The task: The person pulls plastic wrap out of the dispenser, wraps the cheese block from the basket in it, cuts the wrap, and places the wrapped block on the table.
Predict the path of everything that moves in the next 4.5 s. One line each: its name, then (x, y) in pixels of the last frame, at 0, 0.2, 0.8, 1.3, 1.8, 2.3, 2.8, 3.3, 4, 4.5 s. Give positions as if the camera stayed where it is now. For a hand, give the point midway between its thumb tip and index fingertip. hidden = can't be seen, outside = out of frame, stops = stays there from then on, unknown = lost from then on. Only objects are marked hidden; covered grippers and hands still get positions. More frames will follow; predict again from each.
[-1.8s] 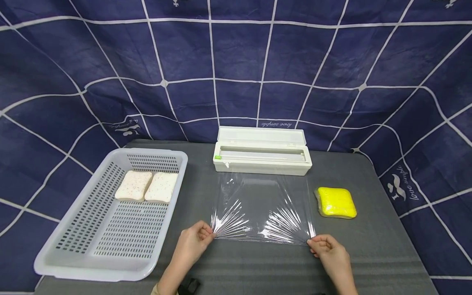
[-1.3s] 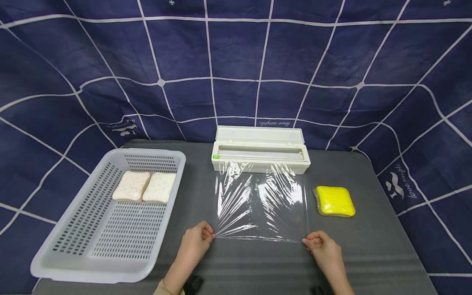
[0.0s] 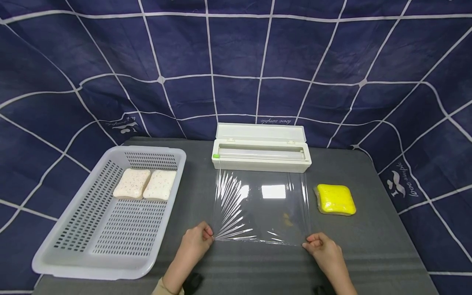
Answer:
left hand: (207, 241) (206, 243) (207, 242) (209, 240) (209, 240) (202, 233) (144, 189) (131, 183) (150, 194) (151, 194)

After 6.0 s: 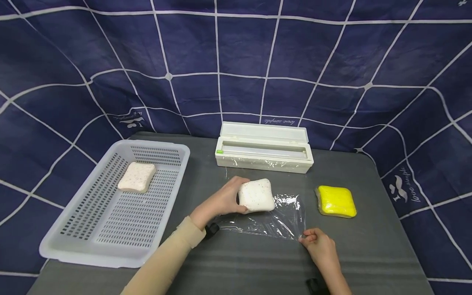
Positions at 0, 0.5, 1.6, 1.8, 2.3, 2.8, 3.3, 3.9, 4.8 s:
clear plastic wrap sheet: (261, 205) (261, 205) (261, 203) (260, 203) (260, 203) (260, 201) (260, 200) (261, 196) (260, 193)
left hand: (246, 197) (251, 203) (238, 211) (233, 224) (235, 235) (234, 233) (234, 229) (235, 222) (238, 208)
right hand: (303, 241) (303, 241) (303, 240) (303, 238) (290, 237) (282, 241) (283, 238) (285, 224) (278, 211)

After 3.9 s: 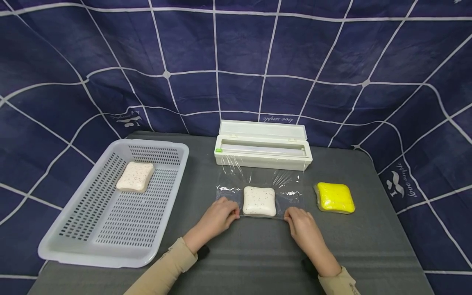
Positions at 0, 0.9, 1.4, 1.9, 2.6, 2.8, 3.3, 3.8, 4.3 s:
left hand: (235, 220) (238, 206) (236, 202) (234, 215) (234, 214) (233, 213) (231, 209) (235, 208) (235, 210)
right hand: (285, 222) (278, 209) (281, 206) (281, 221) (284, 222) (284, 221) (282, 216) (278, 213) (273, 218)

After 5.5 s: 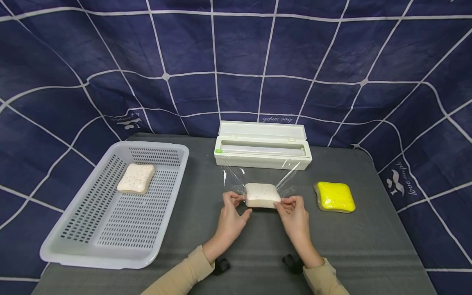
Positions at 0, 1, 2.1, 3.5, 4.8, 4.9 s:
clear plastic wrap sheet: (262, 184) (261, 175) (261, 177) (262, 172) (257, 169) (256, 169)
white speckled cheese block: (263, 195) (261, 180) (262, 185) (262, 173) (261, 167) (261, 167)
left hand: (242, 205) (244, 182) (246, 185) (247, 169) (221, 154) (214, 150)
right hand: (280, 205) (273, 185) (274, 186) (274, 170) (273, 161) (267, 157)

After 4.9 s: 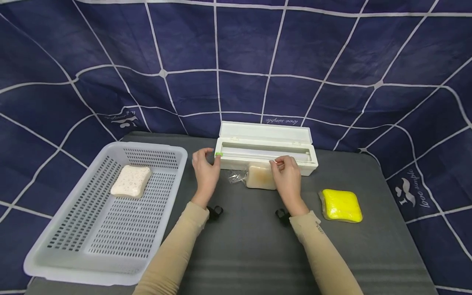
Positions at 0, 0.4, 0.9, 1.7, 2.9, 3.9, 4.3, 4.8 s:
green slide cutter: (219, 154) (219, 154) (218, 154) (224, 156) (314, 163) stops
left hand: (215, 154) (219, 153) (221, 156) (223, 158) (223, 158) (221, 167) (224, 173) (231, 177)
right hand: (271, 162) (230, 153) (217, 155) (225, 157) (316, 163) (302, 166) (301, 177) (295, 183)

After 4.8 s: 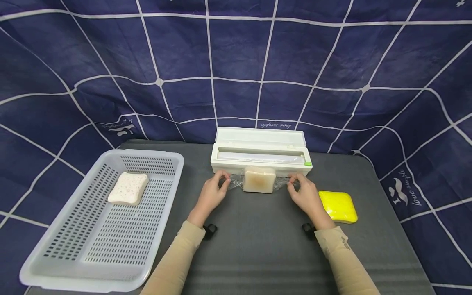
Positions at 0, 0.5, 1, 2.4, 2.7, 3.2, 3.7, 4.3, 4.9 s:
clear plastic wrap sheet: (259, 179) (259, 179) (259, 181) (257, 210) (256, 215) (256, 215) (254, 214) (254, 214) (258, 213)
white speckled cheese block: (260, 179) (259, 179) (259, 181) (257, 210) stops
left hand: (227, 181) (235, 185) (243, 189) (233, 199) (233, 203) (230, 207) (228, 211) (233, 208) (250, 217)
right hand: (289, 185) (279, 189) (273, 191) (278, 202) (278, 204) (273, 204) (259, 217) (256, 219) (254, 220)

